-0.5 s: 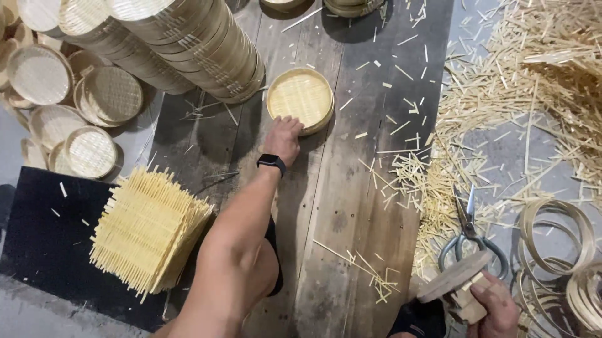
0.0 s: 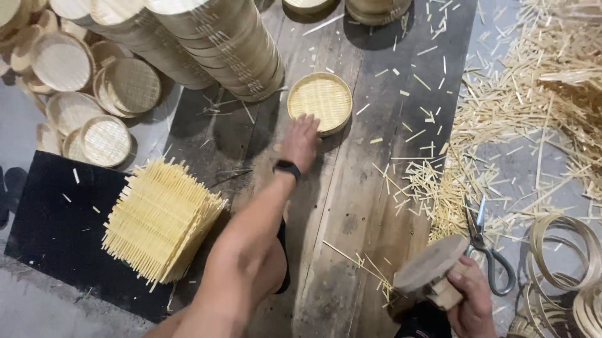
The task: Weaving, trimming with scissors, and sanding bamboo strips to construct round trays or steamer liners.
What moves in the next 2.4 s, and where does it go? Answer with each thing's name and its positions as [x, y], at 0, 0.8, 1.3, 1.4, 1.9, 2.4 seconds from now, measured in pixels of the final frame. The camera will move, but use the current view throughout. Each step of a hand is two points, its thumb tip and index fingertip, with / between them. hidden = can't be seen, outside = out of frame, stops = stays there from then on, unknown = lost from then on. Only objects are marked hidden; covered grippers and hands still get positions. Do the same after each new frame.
round wooden mold with block base: [432, 266] [386, 245] [379, 235] stops
square woven bamboo mat: [158, 219] [158, 219] [155, 205] [162, 195] [181, 203] [184, 196]
left hand: [314, 142]/[321, 133] [194, 220]/[169, 204] [156, 199]/[152, 198] [180, 203]/[173, 195] [208, 235]/[178, 212] [135, 216]/[112, 234]
right hand: [457, 272]/[454, 252] [407, 246]/[402, 244] [425, 252]/[415, 257] [425, 251]/[413, 257] [418, 254]/[407, 261] [412, 254]/[403, 258]

